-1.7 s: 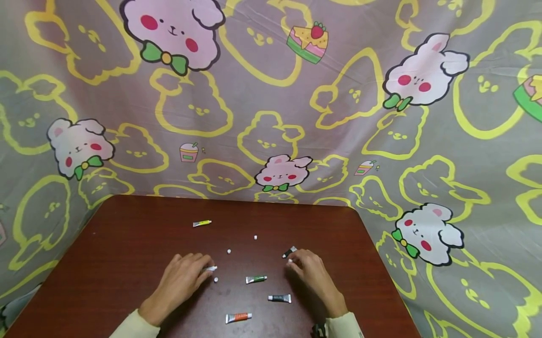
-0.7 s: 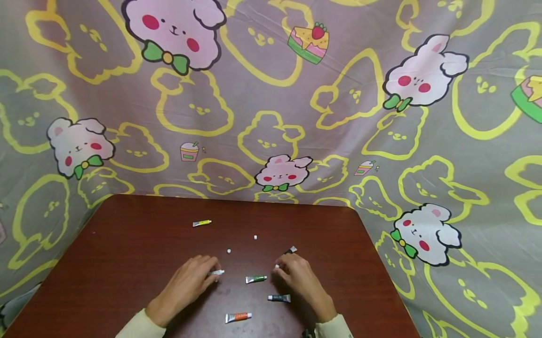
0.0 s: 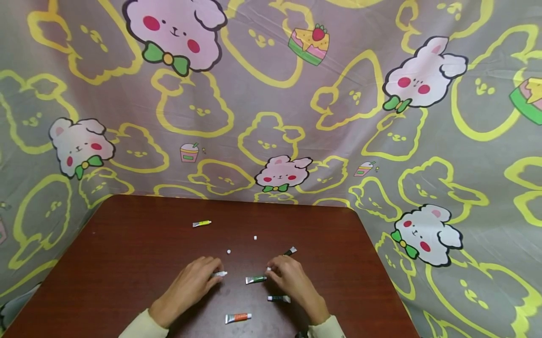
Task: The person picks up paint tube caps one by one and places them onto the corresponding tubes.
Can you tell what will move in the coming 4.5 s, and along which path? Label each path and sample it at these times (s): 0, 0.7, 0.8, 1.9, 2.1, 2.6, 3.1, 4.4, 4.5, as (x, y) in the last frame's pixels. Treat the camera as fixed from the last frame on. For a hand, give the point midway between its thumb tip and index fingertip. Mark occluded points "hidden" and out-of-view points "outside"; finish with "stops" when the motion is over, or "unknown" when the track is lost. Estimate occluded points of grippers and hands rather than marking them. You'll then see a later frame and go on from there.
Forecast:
white paint tube: (220, 274) (223, 275) (224, 275) (229, 279) (230, 280) (232, 280) (235, 282) stops
small white cap: (268, 269) (263, 272) (261, 273) (254, 276) (252, 277) (248, 280) (246, 281) stops
left hand: (222, 277) (225, 278) (226, 278) (231, 280) (231, 282) (233, 283) (234, 285) stops
right hand: (267, 272) (260, 276) (259, 276) (251, 279) (250, 280) (245, 283) (243, 285) stops

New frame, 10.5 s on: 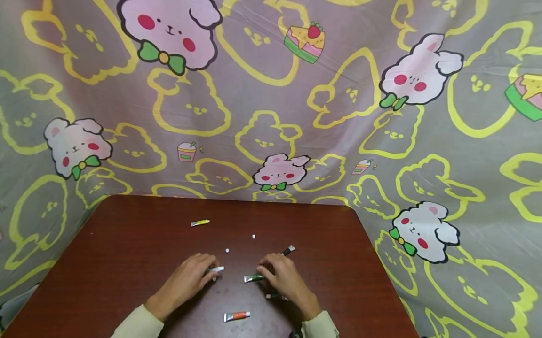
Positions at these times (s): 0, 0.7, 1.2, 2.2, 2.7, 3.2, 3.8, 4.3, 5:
white paint tube: (215, 269) (202, 269) (200, 268) (197, 271) stops
small white cap: (222, 269) (208, 268) stops
left hand: (217, 272) (203, 272) (200, 271) (200, 255) (200, 238) (201, 226) (204, 222) (201, 226) (200, 228)
right hand: (258, 269) (266, 256) (268, 249) (262, 236) (258, 235) (253, 234) (252, 237) stops

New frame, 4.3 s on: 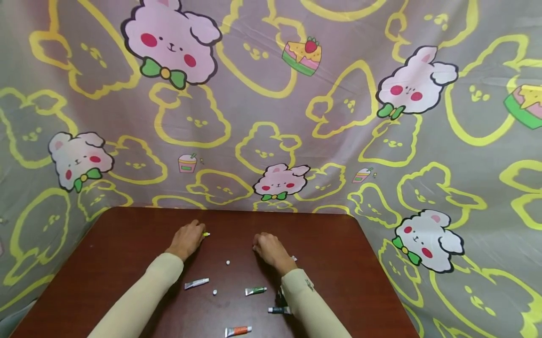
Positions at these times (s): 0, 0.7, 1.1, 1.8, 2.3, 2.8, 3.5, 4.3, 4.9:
yellow paint tube: (206, 235) (204, 236) (205, 239) (212, 248) (215, 253) (224, 260) (232, 268) (239, 275) (242, 283)
small white cap: hidden hidden hidden (257, 256) (258, 260) (258, 265) (255, 270) (254, 276) (251, 284)
left hand: (201, 236) (200, 238) (202, 241) (208, 250) (212, 255) (221, 262) (230, 271) (237, 277) (241, 287)
right hand: (254, 248) (256, 249) (255, 251) (255, 257) (257, 262) (256, 268) (252, 271) (251, 279) (248, 287)

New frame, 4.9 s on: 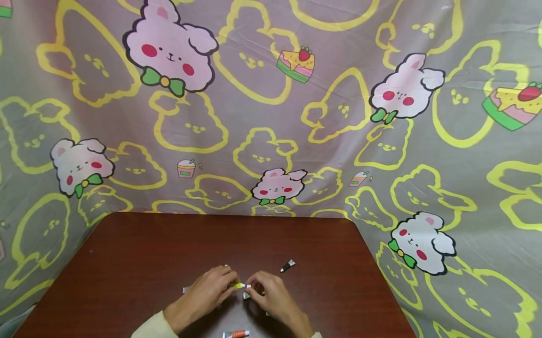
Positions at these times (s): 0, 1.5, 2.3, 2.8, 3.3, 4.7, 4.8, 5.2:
small white cap: (248, 286) (244, 289) (246, 289) (247, 289) hidden (250, 288) (251, 288) (241, 275)
left hand: (239, 289) (241, 293) (242, 293) (242, 294) (242, 293) (243, 293) (244, 291) (234, 279)
right hand: (246, 290) (245, 289) (247, 289) (245, 292) (246, 289) (249, 291) (250, 289) (263, 274)

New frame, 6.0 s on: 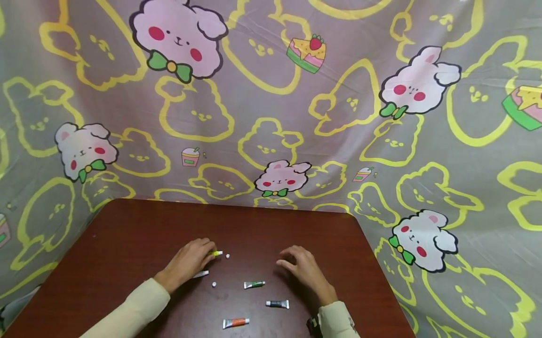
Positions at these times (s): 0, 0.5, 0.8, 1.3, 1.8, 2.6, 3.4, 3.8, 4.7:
yellow paint tube: (215, 253) (201, 249) (195, 248) (193, 247) (193, 247) (188, 248) stops
small white cap: (221, 253) (206, 248) (200, 247) stops
black paint tube: (288, 258) (288, 258) (288, 258) (286, 257) (285, 259) (279, 261) (276, 262) (274, 264) (267, 269)
left hand: (214, 257) (198, 252) (192, 251) (191, 250) (191, 250) (214, 270) (220, 285) (216, 287) (231, 280)
right hand: (278, 260) (284, 258) (286, 258) (287, 259) (287, 260) (282, 264) (277, 265) (276, 267) (269, 272)

